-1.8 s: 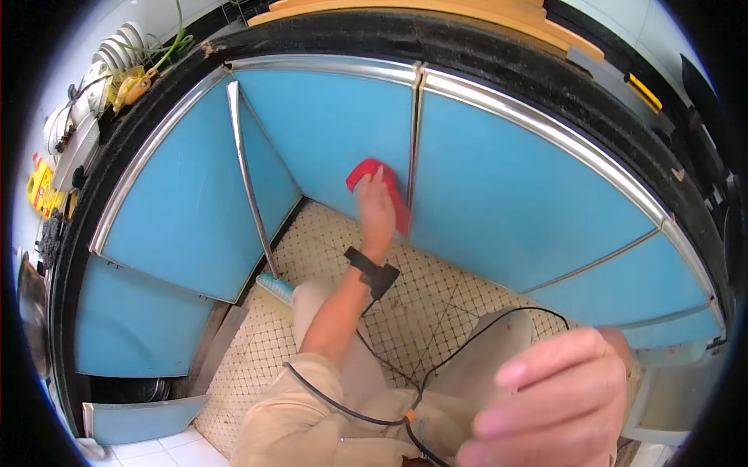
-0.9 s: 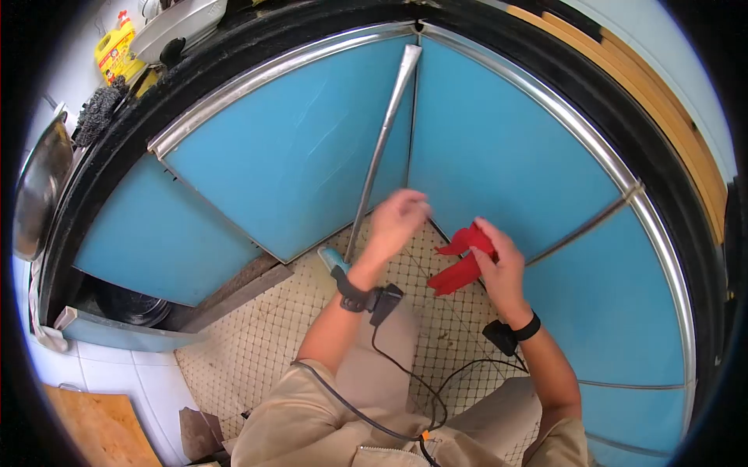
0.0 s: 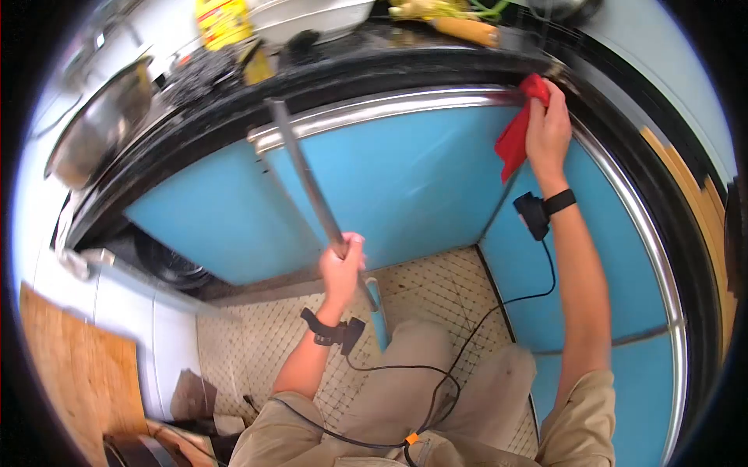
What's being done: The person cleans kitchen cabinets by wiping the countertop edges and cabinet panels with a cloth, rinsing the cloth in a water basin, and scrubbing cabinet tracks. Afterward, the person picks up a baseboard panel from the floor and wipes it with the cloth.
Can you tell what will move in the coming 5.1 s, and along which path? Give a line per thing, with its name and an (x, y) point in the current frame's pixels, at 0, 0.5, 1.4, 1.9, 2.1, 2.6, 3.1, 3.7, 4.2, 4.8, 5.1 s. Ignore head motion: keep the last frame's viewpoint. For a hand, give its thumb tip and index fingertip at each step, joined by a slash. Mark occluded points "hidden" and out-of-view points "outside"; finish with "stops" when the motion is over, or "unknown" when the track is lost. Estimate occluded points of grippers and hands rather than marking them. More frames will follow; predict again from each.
red cloth: (519, 131) (442, 99) (415, 194) (535, 111) (502, 114) (284, 155) (269, 187) (307, 110) (314, 150) (431, 163) (392, 189)
blue broom with metal handle: (337, 239) (297, 238) (301, 246) (300, 248) (301, 249) (290, 242) (291, 241) (294, 242) (283, 246) (287, 252) (288, 250)
left hand: (360, 237)/(359, 237) (303, 226)/(288, 207) (309, 229)/(291, 206) (309, 228)/(290, 206) (307, 231)/(291, 206) (297, 238)/(291, 211) (296, 238)/(298, 218) (297, 241)/(293, 218) (301, 241)/(301, 223) (303, 235)/(297, 208) (306, 233)/(298, 205)
right hand: (535, 96)/(543, 81) (421, 103)/(421, 80) (435, 136)/(434, 126) (518, 116)/(531, 100) (490, 114)/(496, 97) (299, 155)/(288, 134) (285, 193)/(280, 173) (291, 118)/(293, 110) (329, 133)/(310, 110) (398, 171)/(409, 150) (390, 190)/(388, 165)

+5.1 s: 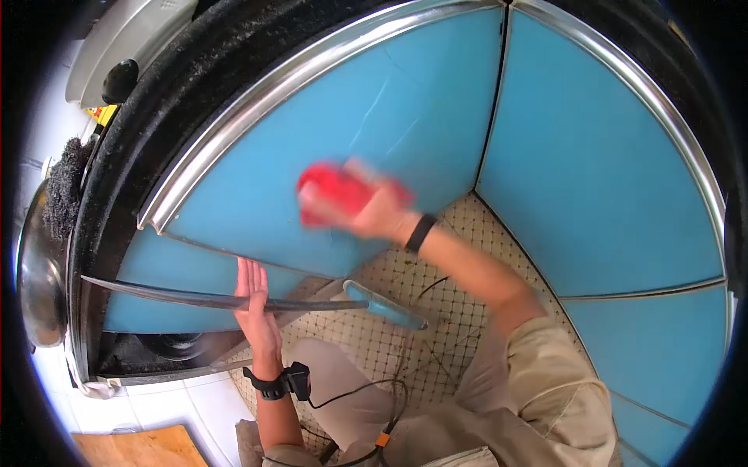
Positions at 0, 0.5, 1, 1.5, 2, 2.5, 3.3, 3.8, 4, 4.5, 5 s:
red cloth: (337, 190) (437, 195) (476, 122) (460, 191) (440, 167) (415, 204) (419, 145) (416, 213) (401, 184) (451, 191) (358, 260)
blue broom with metal handle: (257, 305) (269, 303) (291, 303) (296, 302) (286, 303) (287, 304) (286, 302) (285, 304) (289, 303) (288, 303) (282, 303)
right hand: (335, 192)/(318, 163) (437, 190)/(449, 179) (460, 121)/(479, 111) (458, 185)/(472, 179) (421, 161)/(427, 165) (408, 199)/(416, 195) (414, 144)/(425, 139) (427, 204)/(424, 209) (398, 177)/(404, 179) (463, 181)/(464, 186) (365, 250)/(369, 248)

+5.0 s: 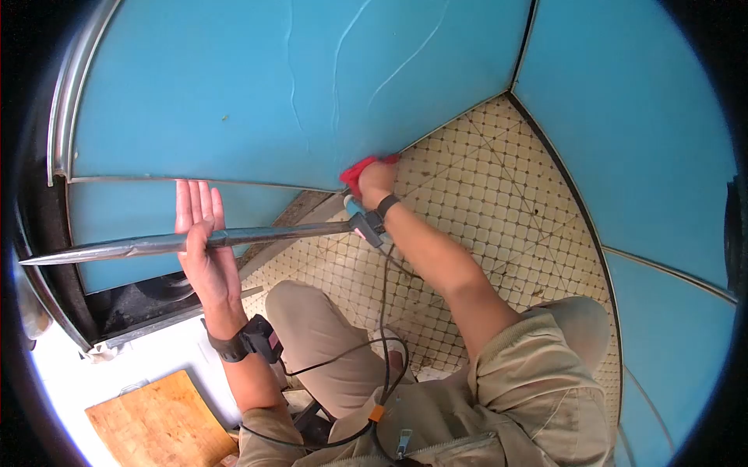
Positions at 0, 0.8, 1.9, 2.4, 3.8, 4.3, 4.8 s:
red cloth: (362, 170) (351, 110) (131, 127) (285, 197) (217, 189) (338, 199) (466, 116)
blue broom with metal handle: (234, 235) (220, 237) (170, 249) (171, 250) (167, 257) (182, 297) (182, 287)
right hand: (372, 157)/(377, 155) (356, 78)/(336, 84) (132, 77)/(93, 78) (316, 178)/(294, 184) (242, 197)/(221, 200) (354, 200)/(351, 198) (472, 121)/(462, 116)

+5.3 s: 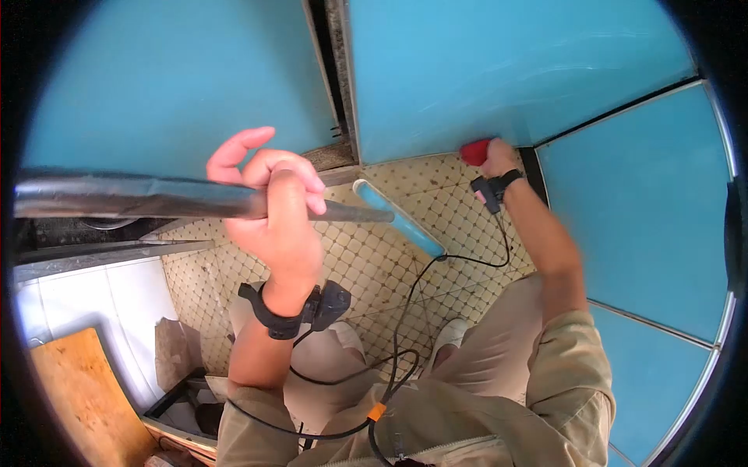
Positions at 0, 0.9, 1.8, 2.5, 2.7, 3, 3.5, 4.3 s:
red cloth: (476, 152) (317, 68) (425, 229) (460, 265) (424, 244) (87, 262) hidden hidden
blue broom with metal handle: (251, 203) (158, 179) (325, 148) (569, 110) stops
left hand: (284, 163)/(258, 127) (165, 157)/(145, 145) (307, 167)/(296, 169) (552, 137)/(498, 89) (276, 77)/(263, 66) (53, 184)/(56, 180) unknown
right hand: (475, 162)/(489, 150) (348, 91)/(310, 72) (423, 203)/(404, 191) (457, 239)/(440, 230) (435, 228)/(411, 215) (67, 199)/(43, 155) unknown

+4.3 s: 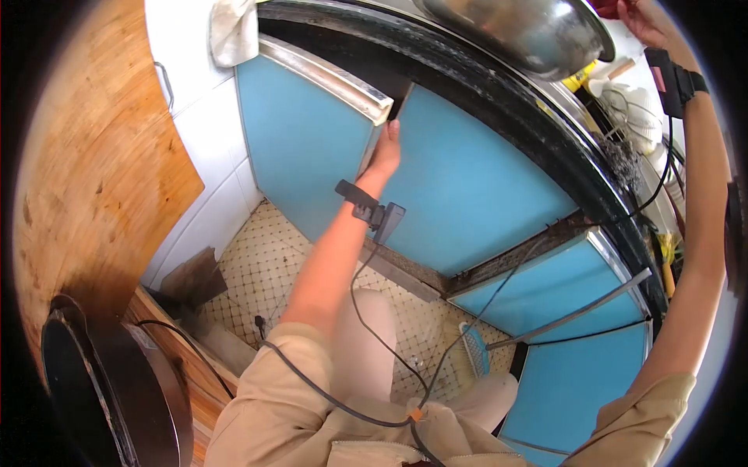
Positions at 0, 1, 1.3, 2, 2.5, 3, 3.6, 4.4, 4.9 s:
red cloth: (605, 8) (531, 229) (522, 205) (555, 206) (468, 136) (391, 199) (483, 152) (514, 173) (441, 260)
right hand: outside (530, 233)/(539, 220) (500, 199)/(507, 183) (530, 201)/(547, 190) (445, 148)/(447, 123) (382, 221)/(376, 208) (463, 177)/(453, 158) (515, 189)/(521, 173) (445, 263)/(445, 259)

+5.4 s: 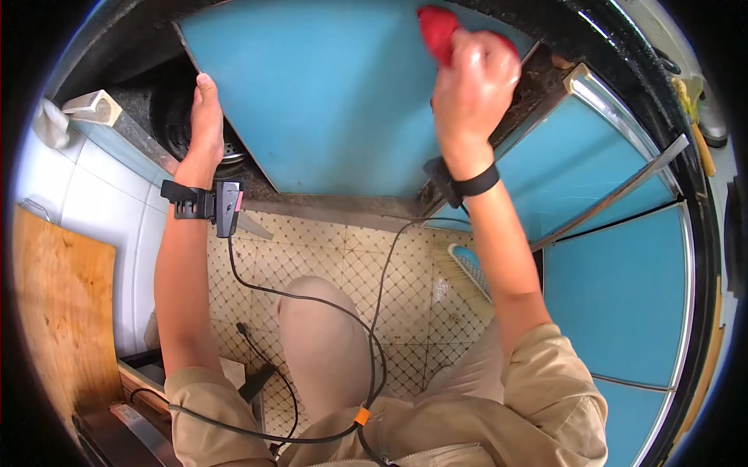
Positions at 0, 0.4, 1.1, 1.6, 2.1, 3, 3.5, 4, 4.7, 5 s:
red cloth: (450, 39) (405, 186) (389, 46) (295, 176) (390, 186) (317, 189) (392, 236) (450, 269) (460, 283) (457, 279)
left hand: (202, 72)/(217, 69) (203, 70)/(219, 67) (202, 73)/(219, 71) (204, 75)/(216, 73) (202, 75)/(216, 72) (202, 75)/(214, 72) (212, 79)/(219, 77) (371, 177)/(364, 174) (392, 223)/(391, 219) (392, 222)/(389, 211)
right hand: (449, 61)/(450, 45) (410, 181)/(408, 173) (361, 58)/(352, 19) (288, 200)/(285, 196) (380, 200)/(376, 200) (310, 204)/(310, 202) (399, 232)/(397, 230) (454, 257)/(450, 251) (466, 272)/(461, 265) (461, 271)/(456, 264)

